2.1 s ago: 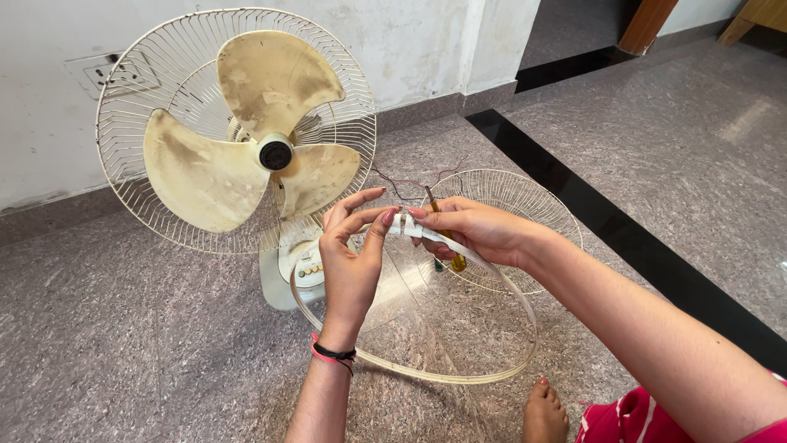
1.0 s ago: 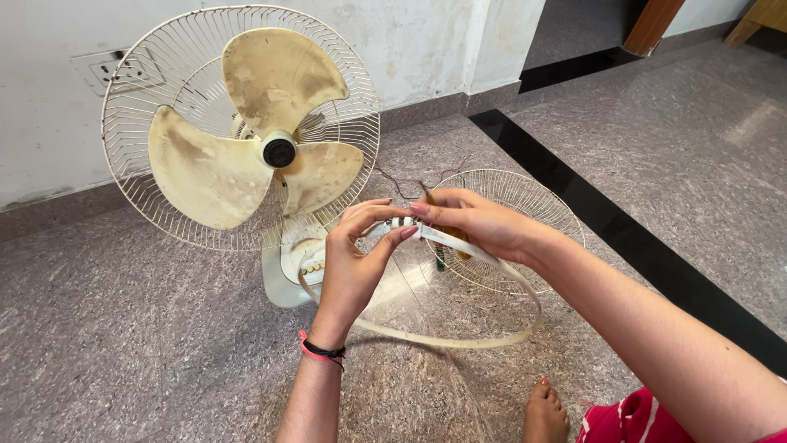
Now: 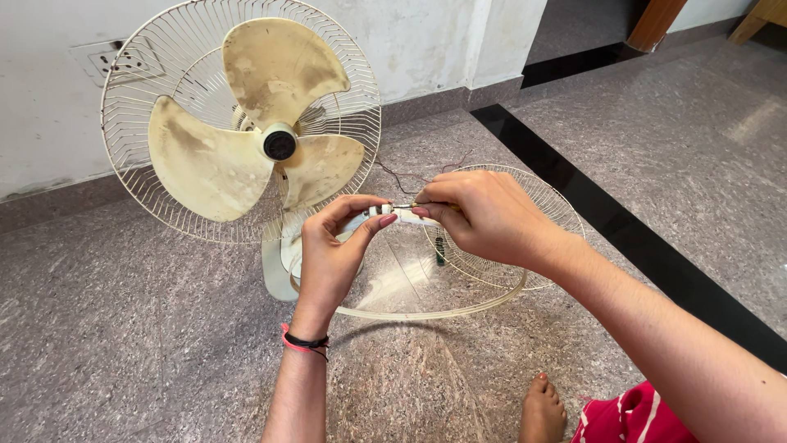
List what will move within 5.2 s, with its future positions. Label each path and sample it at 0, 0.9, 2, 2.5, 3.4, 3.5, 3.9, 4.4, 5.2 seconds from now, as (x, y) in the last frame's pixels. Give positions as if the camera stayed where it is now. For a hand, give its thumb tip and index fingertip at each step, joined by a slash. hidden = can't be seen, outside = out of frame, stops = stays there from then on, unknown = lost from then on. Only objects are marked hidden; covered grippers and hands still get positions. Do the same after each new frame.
white plastic fan guard ring: (409, 265) (406, 267) (409, 269) (411, 270) (439, 288) (439, 290) (435, 281) (433, 271) (427, 271)
yellow-handled screwdriver: (430, 206) (424, 207) (424, 206) (426, 202) (413, 205) (413, 206) (410, 210) stops
left hand: (390, 219)/(387, 206) (389, 219)/(388, 207) (391, 221)/(388, 208) (391, 224)/(390, 208) (370, 217)/(373, 201) (370, 216)/(373, 202) (373, 219)/(376, 205) (376, 220)/(376, 205) (379, 220)/(379, 207)
right hand: (426, 212)/(423, 211) (420, 214)/(424, 212) (415, 211)/(428, 215) (402, 217)/(404, 212) (414, 207)/(402, 202) (412, 209)/(402, 205) (413, 214)/(401, 208) (413, 217)/(405, 214) (416, 216)/(405, 215)

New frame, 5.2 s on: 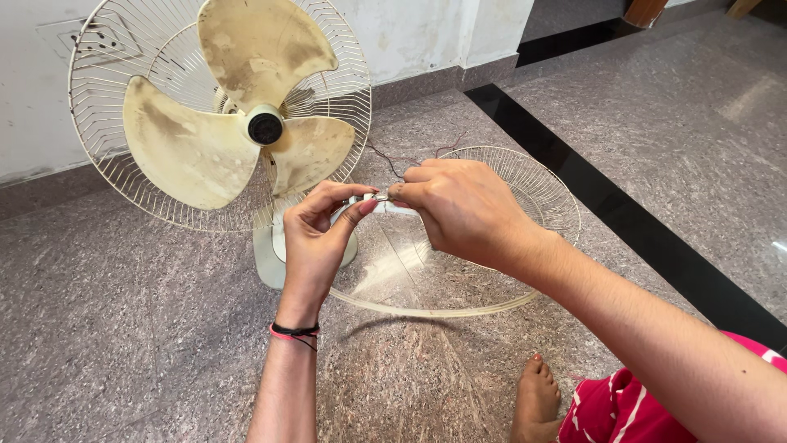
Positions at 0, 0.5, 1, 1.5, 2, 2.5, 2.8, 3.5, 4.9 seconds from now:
white plastic fan guard ring: (423, 257) (408, 254) (412, 256) (404, 252) (401, 265) (399, 261) (401, 259) (409, 252) (396, 264)
yellow-handled screwdriver: (403, 197) (415, 192) (416, 181) (419, 186) (422, 185) (423, 184) (425, 180) (436, 168) (426, 182)
left hand: (373, 206)/(372, 192) (373, 202)/(373, 181) (389, 207)/(390, 187) (389, 212)/(391, 194) (386, 212)/(387, 190) (391, 223)/(386, 193) (382, 217)/(379, 192) (360, 211)/(355, 188) (388, 205)/(387, 186)
right hand: (411, 200)/(399, 199) (394, 220)/(409, 200) (391, 219)/(401, 189) (403, 215)/(406, 193) (403, 214)/(408, 195) (405, 212)/(407, 194) (405, 208)/(408, 192) (416, 188)/(415, 172) (408, 200)/(401, 184)

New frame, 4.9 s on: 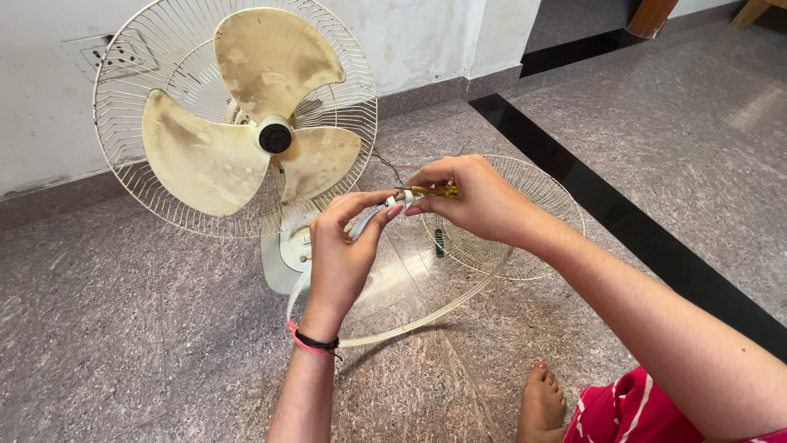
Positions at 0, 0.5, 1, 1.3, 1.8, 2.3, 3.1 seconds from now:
white plastic fan guard ring: (401, 269) (397, 260) (391, 269) (403, 263) (417, 276) (403, 264) (405, 273)

